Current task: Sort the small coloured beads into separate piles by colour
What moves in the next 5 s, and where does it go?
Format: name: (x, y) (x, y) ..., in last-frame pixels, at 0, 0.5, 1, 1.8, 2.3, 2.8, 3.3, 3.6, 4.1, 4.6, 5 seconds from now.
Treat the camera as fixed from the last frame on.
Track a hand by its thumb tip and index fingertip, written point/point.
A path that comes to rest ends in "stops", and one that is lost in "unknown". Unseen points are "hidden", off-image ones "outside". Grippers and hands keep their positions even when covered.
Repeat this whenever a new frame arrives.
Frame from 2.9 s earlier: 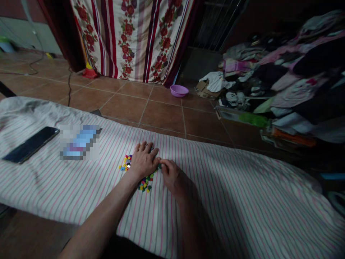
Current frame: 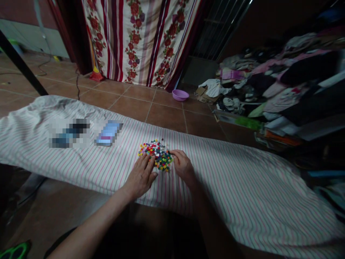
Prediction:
pile of mixed coloured beads: (156, 155) (155, 155) (156, 156) (161, 156) (162, 157) (161, 158) (160, 159) (160, 159) (164, 159) (158, 158) (161, 156)
left hand: (154, 174)/(155, 158) (144, 171)/(146, 161) (139, 161)/(143, 157) (150, 150)/(151, 145) (154, 144)/(155, 142) (160, 146)/(160, 144) (163, 144)/(164, 141) (165, 150)/(169, 148) (159, 158)/(166, 152) (152, 168)/(152, 151) (154, 162)/(156, 146)
right hand: (175, 157)/(168, 153) (173, 156)/(166, 153) (177, 158)/(170, 154) (178, 159)/(172, 151) (177, 158)/(172, 150) (170, 156)/(168, 147) (170, 152)/(167, 148) (170, 155)/(165, 151) (168, 163)/(165, 155) (162, 170)/(162, 152) (159, 162)/(157, 148)

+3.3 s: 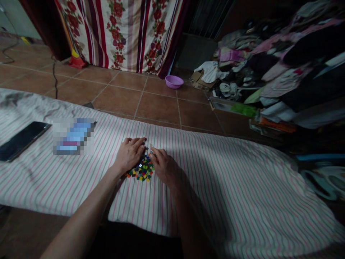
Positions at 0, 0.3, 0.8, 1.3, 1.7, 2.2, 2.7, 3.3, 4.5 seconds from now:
left hand: (143, 146)/(146, 141) (146, 152)/(152, 149) (136, 166)/(145, 156) (129, 177)/(131, 154) (132, 169)/(135, 148) (131, 165)/(137, 149) (118, 182)/(125, 159) (130, 159)/(136, 155) (137, 166)/(140, 154)
right hand: (152, 155)/(150, 150) (152, 159)/(147, 154) (149, 169)/(146, 160) (142, 178)/(142, 156) (138, 169)/(136, 151) (138, 167)/(132, 153) (146, 181)/(144, 161) (145, 158)/(138, 154) (157, 156)/(151, 151)

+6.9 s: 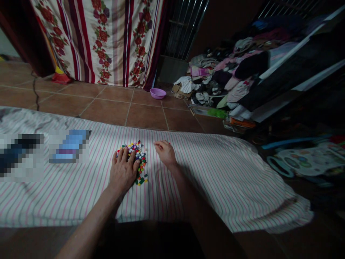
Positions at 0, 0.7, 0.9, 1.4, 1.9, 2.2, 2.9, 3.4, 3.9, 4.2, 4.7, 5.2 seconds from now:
whitish bead: hidden (165, 147) (178, 145) (190, 144) (186, 144) stops
grey bead: hidden hidden hidden hidden hidden hidden hidden (148, 151) (171, 151) (173, 154) stops
left hand: (137, 161)/(134, 152) (137, 161)/(134, 153) (138, 161)/(134, 153) (139, 160)/(134, 153) (138, 160)/(134, 153) (138, 160)/(134, 152) (135, 160)/(133, 152) (134, 161)/(133, 154) (137, 161)/(134, 154) (138, 161)/(136, 153) (136, 160)/(134, 154) (129, 161)/(129, 154)
right hand: (157, 146)/(153, 145) (166, 149)/(164, 148) (177, 147)/(176, 146) (189, 145)/(187, 145) (186, 144)/(184, 144) (187, 145)/(184, 145) (155, 151)/(151, 149) (150, 155)/(146, 153) (175, 154)/(170, 152) (177, 157)/(172, 156) (176, 161)/(170, 159) (163, 153)/(158, 154)

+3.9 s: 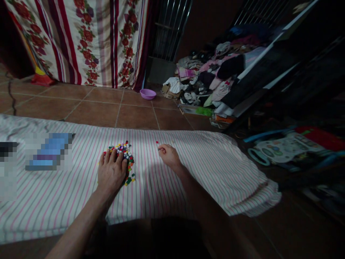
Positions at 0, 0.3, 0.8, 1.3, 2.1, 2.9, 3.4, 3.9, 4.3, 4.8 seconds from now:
pale pink bead: hidden hidden hidden hidden (122, 146) (182, 142) (188, 141) (186, 143) (187, 142) hidden
left hand: (124, 161)/(122, 154) (125, 161)/(123, 153) (122, 160)/(121, 154) (116, 161)/(116, 154) (114, 163)/(116, 155) (119, 162)/(117, 155) (120, 165)/(120, 155) (119, 164)/(118, 156) (118, 161)/(116, 155) (113, 167)/(115, 159)
right hand: (162, 152)/(158, 150) (164, 154)/(160, 153) (164, 158)/(158, 156) (151, 152)/(146, 153) (124, 147)/(122, 147) (182, 143)/(181, 142) (188, 142)/(185, 141) (188, 144)/(184, 143) (188, 144)/(187, 143) (155, 148)/(152, 148)

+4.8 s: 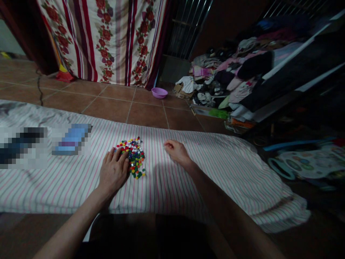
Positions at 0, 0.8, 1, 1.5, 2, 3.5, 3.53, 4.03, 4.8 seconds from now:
small pale bead: hidden (142, 155) (151, 153) (199, 147) (209, 145) hidden hidden hidden hidden
left hand: (126, 160)/(127, 153) (128, 164)/(128, 156) (130, 163)/(129, 155) (132, 165)/(130, 155) (132, 166)/(130, 155) (132, 164)/(130, 155) (132, 164)/(131, 155) (130, 164)/(131, 156) (126, 166)/(129, 158)
right hand: (167, 147)/(163, 146) (144, 158)/(142, 158) (153, 156)/(151, 156) (203, 150)/(198, 147) (213, 147)/(209, 145) (188, 157)/(184, 153) (188, 157)/(184, 153) (166, 153)/(161, 151) (144, 157)/(142, 156)

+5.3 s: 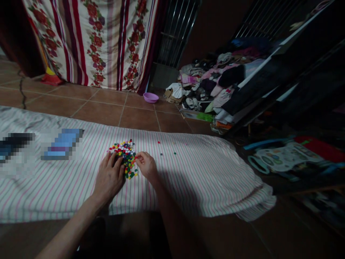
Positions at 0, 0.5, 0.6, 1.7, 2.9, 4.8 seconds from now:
red bead: (136, 158) (136, 158) (136, 158) (160, 142) stops
right hand: (137, 160)/(135, 158) (138, 161)/(135, 159) (138, 161)/(135, 160) (164, 142)/(159, 143) (133, 155)/(128, 155) (188, 156)/(186, 155)

